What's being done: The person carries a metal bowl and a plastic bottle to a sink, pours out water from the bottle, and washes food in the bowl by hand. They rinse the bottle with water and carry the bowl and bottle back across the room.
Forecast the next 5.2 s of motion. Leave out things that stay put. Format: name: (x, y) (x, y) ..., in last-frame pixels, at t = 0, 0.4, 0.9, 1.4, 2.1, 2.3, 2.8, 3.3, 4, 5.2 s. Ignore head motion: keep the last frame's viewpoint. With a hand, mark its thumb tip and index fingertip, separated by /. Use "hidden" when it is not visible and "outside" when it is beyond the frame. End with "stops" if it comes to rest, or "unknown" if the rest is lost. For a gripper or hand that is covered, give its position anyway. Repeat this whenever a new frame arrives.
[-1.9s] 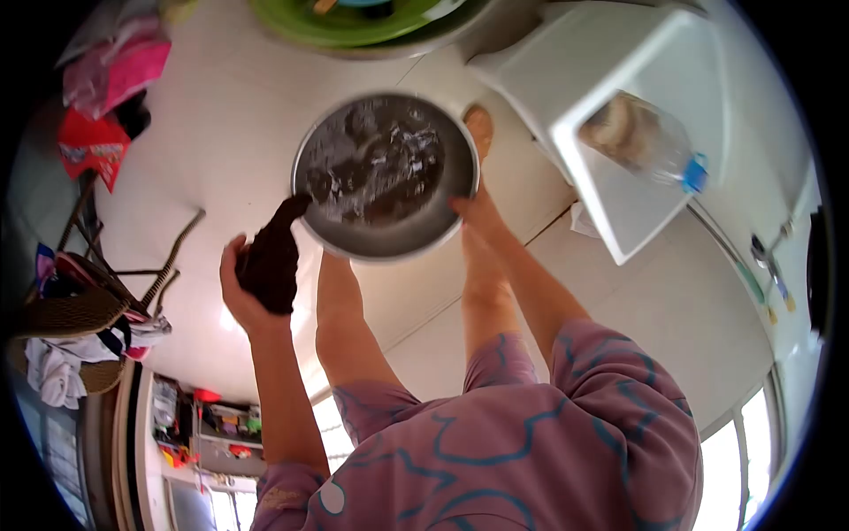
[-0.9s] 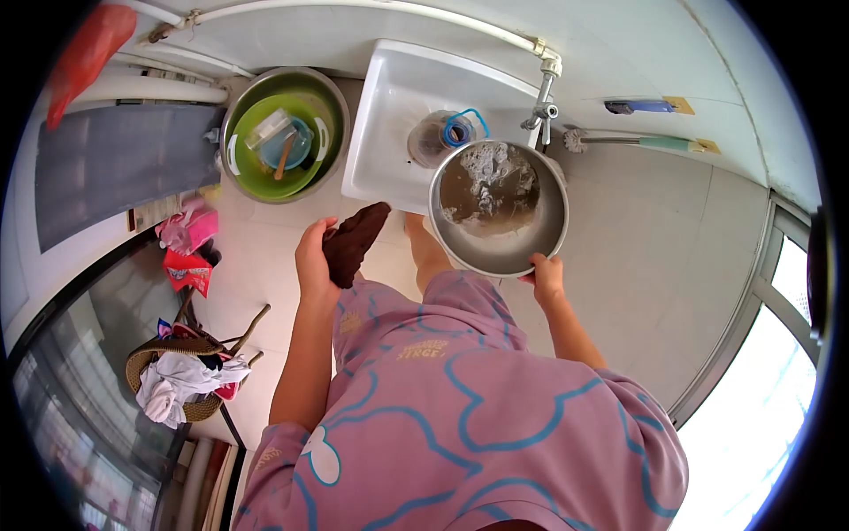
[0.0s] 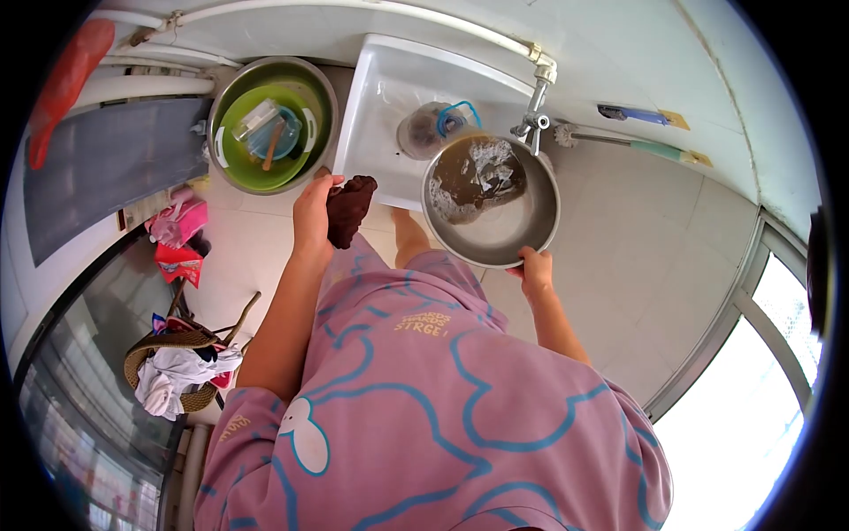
stainless steel bowl: (491, 200) (487, 198) (490, 194) (490, 193) (485, 192) (483, 187) (477, 178) (468, 164) (459, 187) (268, 188)
dark brown cloth: (349, 210) (342, 209) (341, 207) (342, 205) (400, 219) (399, 226) (406, 221) (397, 203) (381, 220) (272, 198)
left hand: (328, 178)/(341, 178) (320, 175)/(332, 175) (317, 173)/(329, 174) (320, 172)/(332, 173) (411, 196)/(427, 184) (406, 210)/(432, 196) (421, 213)/(421, 200) (420, 179)/(415, 177) (407, 206)/(409, 191) (259, 242)/(264, 235)
right hand: (522, 247)/(516, 252) (520, 247)/(514, 251) (524, 244)/(519, 250) (529, 243)/(522, 250) (534, 243)/(522, 250) (535, 237)/(524, 244) (536, 218)/(526, 232) (546, 149)/(540, 194) (518, 230)/(506, 245) (433, 151)/(442, 149)

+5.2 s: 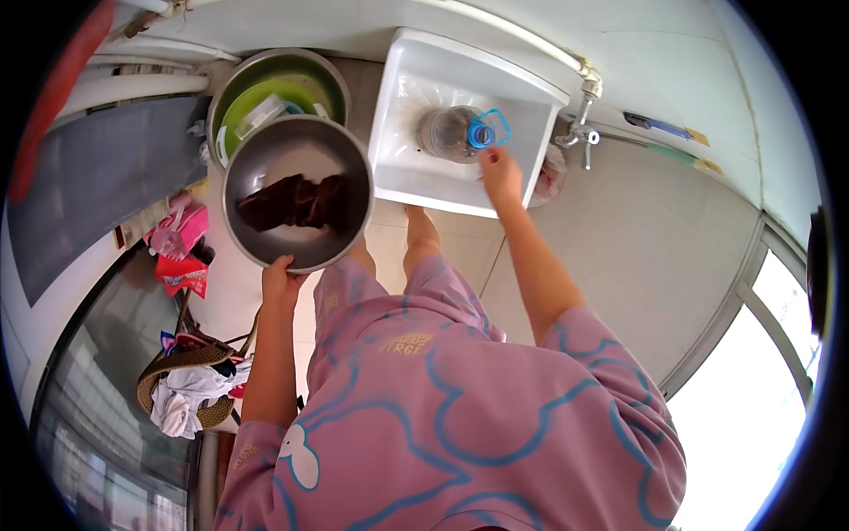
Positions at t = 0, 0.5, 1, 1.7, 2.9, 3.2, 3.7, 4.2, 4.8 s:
stainless steel bowl: (297, 194) (274, 166) (289, 132) (280, 154) stops
dark brown cloth: (297, 203) (283, 178) (286, 118) (281, 127) stops
large clear plastic bottle with blue label: (459, 133) (444, 126) (447, 127) (559, 221) (612, 236) (610, 320) (653, 283) (716, 377) (677, 357)
left hand: (294, 255)/(296, 246) (282, 192)/(292, 190) (297, 165)/(290, 164) (403, 177)/(416, 142) (558, 305)/(519, 159) (527, 228)/(496, 188) (642, 270)/(574, 203) (659, 438)/(658, 374) (609, 386)/(589, 262)
right hand: (479, 155)/(486, 153) (469, 132)/(481, 124) (475, 134)/(485, 132) (676, 231)/(664, 219) (687, 225)/(662, 214) (711, 325)/(697, 298) (731, 256)/(707, 247) (754, 350)/(739, 336) (747, 340)/(742, 331)

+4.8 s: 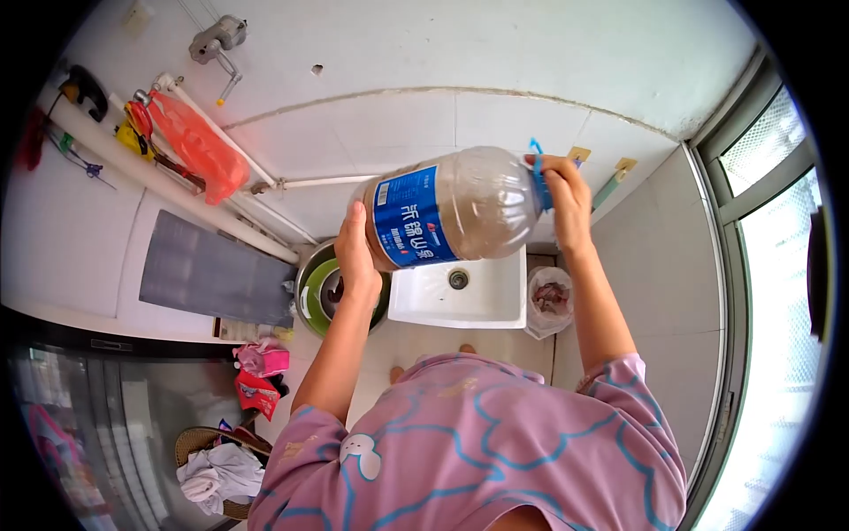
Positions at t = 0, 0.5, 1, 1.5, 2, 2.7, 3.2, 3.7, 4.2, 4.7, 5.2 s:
large clear plastic bottle with blue label: (451, 210) (441, 167) (400, 176) (412, 217) (421, 241) (423, 207) (429, 247) (428, 229) (426, 213) (395, 175) (395, 191)
left hand: (352, 204)/(364, 197) (345, 207)/(370, 189) (353, 215)/(374, 193) (344, 246)/(361, 218) (354, 265)/(372, 240) (368, 230)/(379, 211) (374, 251)/(383, 225) (371, 263)/(383, 233) (362, 234)/(374, 207) (322, 209)/(332, 177) (333, 222)/(346, 193)
right hand: (552, 164)/(539, 167) (492, 43)/(509, 78) (334, 100)/(392, 116) (443, 137)/(423, 126) (427, 149)/(456, 175) (408, 127)/(437, 127) (396, 170)/(424, 169) (418, 148)/(440, 148) (430, 126)/(467, 158) (422, 86)/(472, 120) (404, 82)/(442, 131)

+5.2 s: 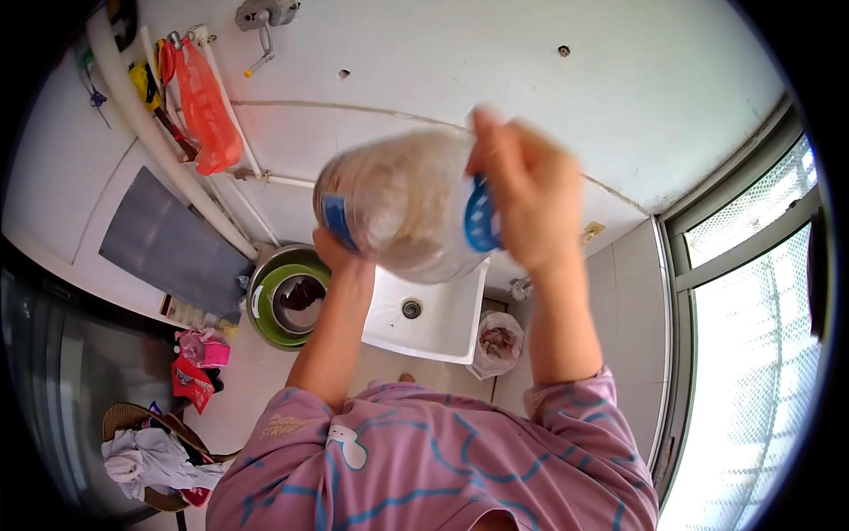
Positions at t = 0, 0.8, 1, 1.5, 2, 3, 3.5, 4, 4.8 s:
large clear plastic bottle with blue label: (405, 207) (426, 216) (427, 250) (437, 239) (439, 251) (384, 259) (380, 280) (388, 268) (404, 256)
left hand: (324, 224)/(343, 199) (330, 212)/(353, 185) (349, 263)/(362, 240) (349, 262)/(369, 247) (347, 257)/(372, 251) (305, 258)/(316, 252) (362, 280)/(339, 263) (402, 259)/(375, 231) (438, 272)/(440, 230)
right hand: (481, 120)/(483, 167) (525, 171)/(543, 212) (485, 156)/(495, 196) (530, 159)/(518, 187) (531, 183)/(517, 188) (474, 207)/(458, 221) (444, 268)/(439, 276) (425, 276)/(425, 284) (420, 271)/(410, 269)

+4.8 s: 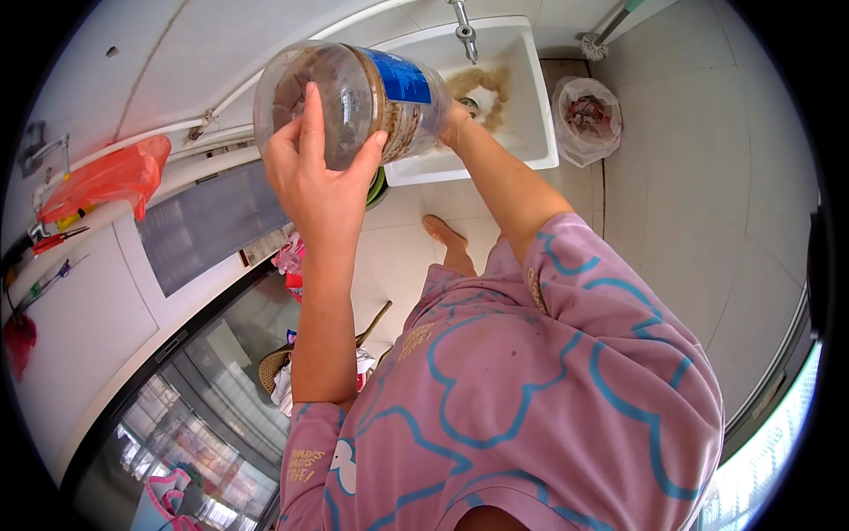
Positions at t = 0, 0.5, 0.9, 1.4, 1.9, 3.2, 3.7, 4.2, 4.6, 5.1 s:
large clear plastic bottle with blue label: (358, 106) (348, 125) (321, 145) (407, 107) (467, 80) (452, 73) (451, 73) (462, 81) (444, 64) (477, 89)
metal faucet handle: (468, 41) (468, 41) (468, 41) (468, 41) (468, 41) (487, 29) (485, 28) (466, 40) hidden hidden
left hand: (377, 140)/(317, 89) (363, 166)/(305, 122) (303, 191)/(249, 161) (318, 170)/(302, 154) (452, 53)/(471, 22) (501, 37)/(501, 16) (485, 34)/(496, 15) (443, 16)/(463, 1) (477, 31)/(493, 18) (473, 41)/(487, 20)
right hand: (422, 87)/(409, 89) (422, 97)/(408, 97) (410, 110)/(399, 122) (440, 85)/(458, 81) (462, 67)/(473, 46) (470, 61)/(472, 50) (474, 57)/(473, 45) (463, 65)/(480, 48) (473, 57)/(477, 47) (474, 59)/(477, 43)

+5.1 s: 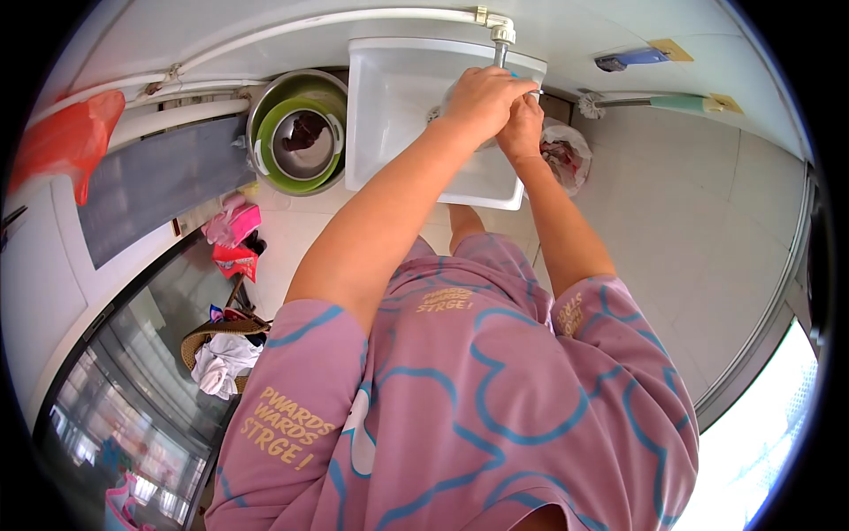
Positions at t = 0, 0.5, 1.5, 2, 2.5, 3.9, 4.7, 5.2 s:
large clear plastic bottle with blue label: (480, 138) (484, 140) (465, 132) (343, 219) (244, 265) (295, 227) (302, 222) (319, 214)
left hand: (506, 101)/(531, 87) (507, 100)/(531, 87) (378, 146)/(376, 131) (305, 205)/(334, 207) (219, 263)/(236, 236) (240, 224)/(266, 211) (228, 249)/(247, 227) (244, 231)/(271, 225)
right hand: (490, 107)/(500, 91) (487, 109)/(499, 91) (470, 135)/(488, 116) (383, 208)/(400, 162) (193, 275)/(196, 237) (293, 166)/(323, 162) (368, 133)/(387, 144) (370, 136)/(382, 154)

